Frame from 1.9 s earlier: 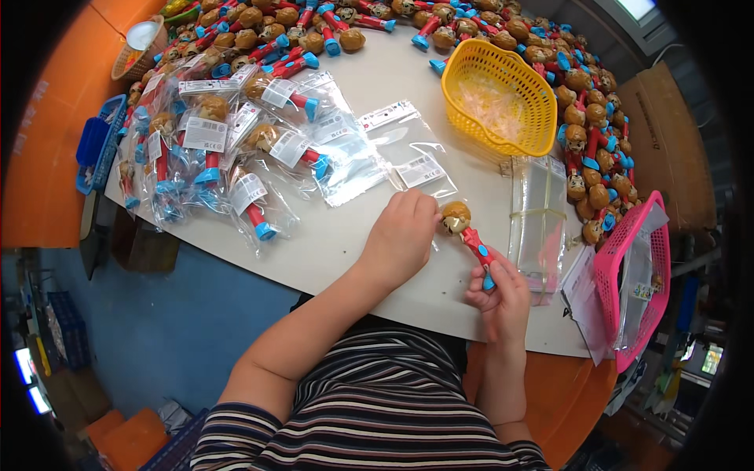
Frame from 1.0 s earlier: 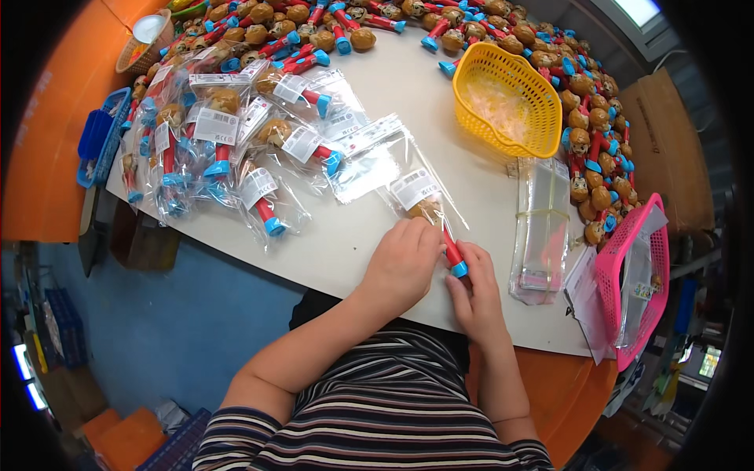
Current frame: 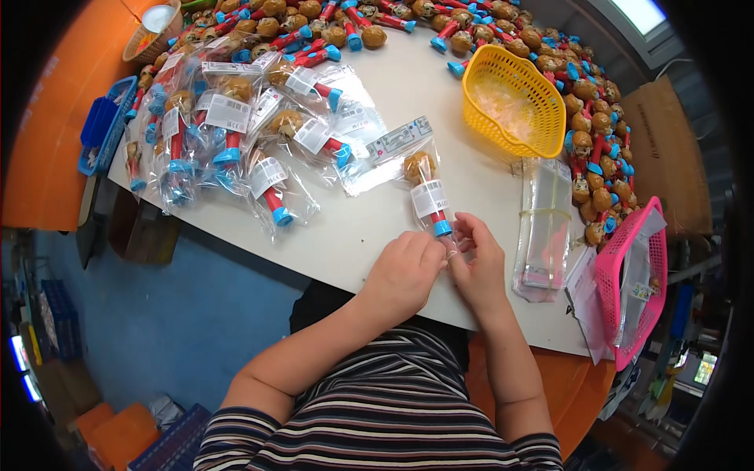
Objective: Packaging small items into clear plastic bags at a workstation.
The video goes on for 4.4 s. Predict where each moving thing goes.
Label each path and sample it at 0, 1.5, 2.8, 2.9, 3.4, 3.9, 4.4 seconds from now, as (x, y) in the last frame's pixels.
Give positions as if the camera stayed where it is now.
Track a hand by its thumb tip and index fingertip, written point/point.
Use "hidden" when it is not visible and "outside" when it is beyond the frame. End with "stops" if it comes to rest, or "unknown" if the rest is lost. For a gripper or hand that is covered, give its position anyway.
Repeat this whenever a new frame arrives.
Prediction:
red and blue toy with brown head: (430, 194) (435, 197) (448, 203) (448, 203) (448, 203) (445, 209) (435, 220)
clear plastic bag with label: (424, 188) (434, 191) (450, 197) (450, 197) (450, 197) (446, 204) (436, 213)
left hand: (440, 266)/(439, 256) (452, 280)/(452, 272) (454, 154)/(443, 139) (441, 172)/(438, 155) (422, 270)/(444, 259) (410, 266)/(419, 258) (415, 268)/(410, 270)
right hand: (447, 246)/(459, 216) (464, 259)/(468, 246) (475, 271)/(478, 262) (478, 272)/(482, 262) (479, 272)/(475, 259) (470, 272)/(473, 264) (466, 266)/(462, 272)

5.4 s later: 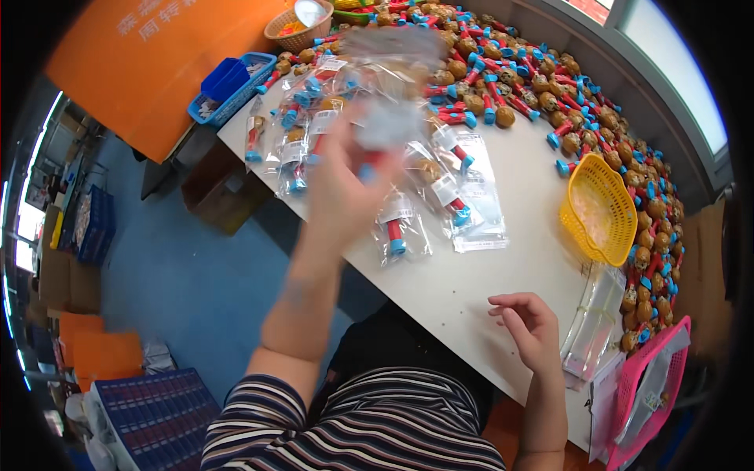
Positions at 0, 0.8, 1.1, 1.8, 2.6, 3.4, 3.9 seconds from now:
red and blue toy with brown head: (384, 124) (383, 139) stops
clear plastic bag with label: (389, 106) (390, 132) stops
clear plastic bag with label: hidden hidden hidden (536, 262) (530, 270) (521, 261) (518, 262)
loose stack of clear bags: (478, 200) (478, 200) (489, 209) (515, 252) (514, 242) stops
bagged red and blue toy: (444, 190) (444, 190) (433, 182) (439, 174) (452, 181) stops
left hand: (407, 166)/(377, 119) (449, 201)/(447, 168) (454, 229)/(473, 213) (464, 209)/(479, 188) (514, 330)/(520, 321) (500, 306)/(503, 302) (505, 318)/(512, 305)
right hand: (504, 312)/(501, 304) (504, 229)/(509, 233) (503, 225)/(522, 219) (542, 288)/(545, 294) (548, 305)/(538, 305) (552, 207)/(559, 202) (548, 128)/(555, 125)

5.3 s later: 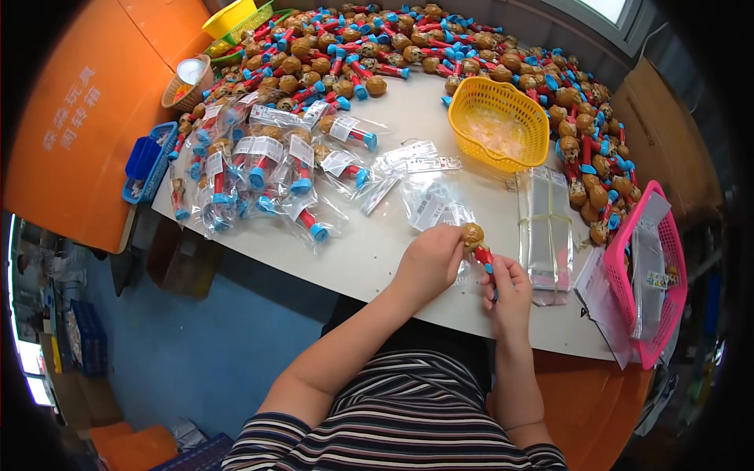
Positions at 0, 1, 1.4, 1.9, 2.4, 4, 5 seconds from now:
red and blue toy with brown head: (482, 256) (470, 273) (448, 274) (440, 256) (448, 243) stops
clear plastic bag with label: (424, 210) (423, 214) (419, 235) (424, 244) (443, 241) stops
thin adhesive backing strip: hidden hidden hidden hidden hidden (371, 283) (459, 156)
left hand: (459, 242)/(457, 236) (446, 261)/(445, 254) (465, 275)/(468, 268) (461, 298)/(464, 286) (462, 306)/(466, 292) (358, 267)/(359, 272) (435, 135)/(437, 127)
right hand: (493, 264)/(486, 261) (481, 297)/(490, 278) (462, 301)/(471, 278) (467, 301)/(475, 284) (464, 288)/(472, 268) (478, 292)/(481, 288) (473, 310)/(478, 293)

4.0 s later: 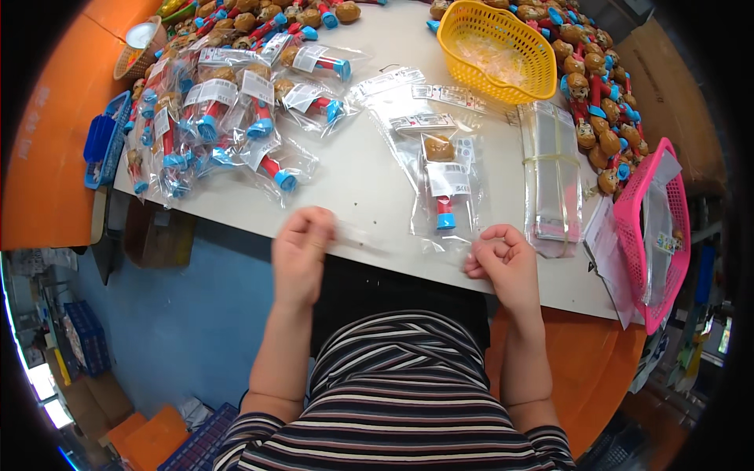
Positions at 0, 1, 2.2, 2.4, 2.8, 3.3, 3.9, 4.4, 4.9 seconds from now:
red and blue toy with brown head: (443, 181) (443, 181) (440, 183) (439, 192) (433, 196) (442, 187) (426, 182) (198, 73) (191, 82)
clear plastic bag with label: (443, 180) (441, 186) (444, 181) (441, 188) (435, 191) (444, 180) (427, 171) (199, 60) (192, 72)
thin adhesive backing strip: (353, 239) (454, 84) hidden hidden hidden hidden hidden hidden hidden
left hand: (336, 220)/(337, 226) (423, 60)/(426, 51) (414, 255)/(423, 249) (412, 251)/(413, 250) (411, 253)/(412, 255) (429, 236)/(422, 239) (416, 225)/(406, 219) (171, 110)/(166, 107) (441, 212)/(447, 192)
right hand: (479, 242)/(483, 238) (474, 263)/(478, 242) (482, 255)/(484, 248) (483, 249)/(483, 250) (472, 242)/(479, 243) (466, 236)/(463, 229) (458, 208)/(459, 197) (216, 77)/(226, 69) (485, 125)/(481, 126)

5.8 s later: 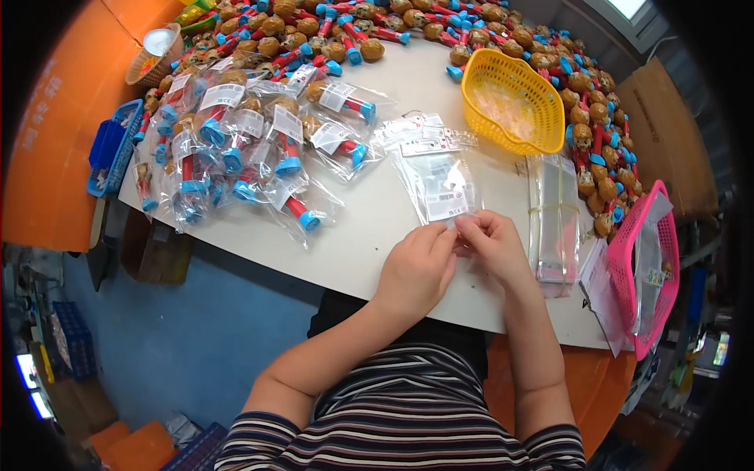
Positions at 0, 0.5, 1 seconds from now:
left hand: (455, 260)/(456, 237) (437, 266)/(445, 254) (443, 264)/(442, 255)
right hand: (461, 220)/(457, 234) (407, 72)/(406, 65) (371, 33)/(368, 32)

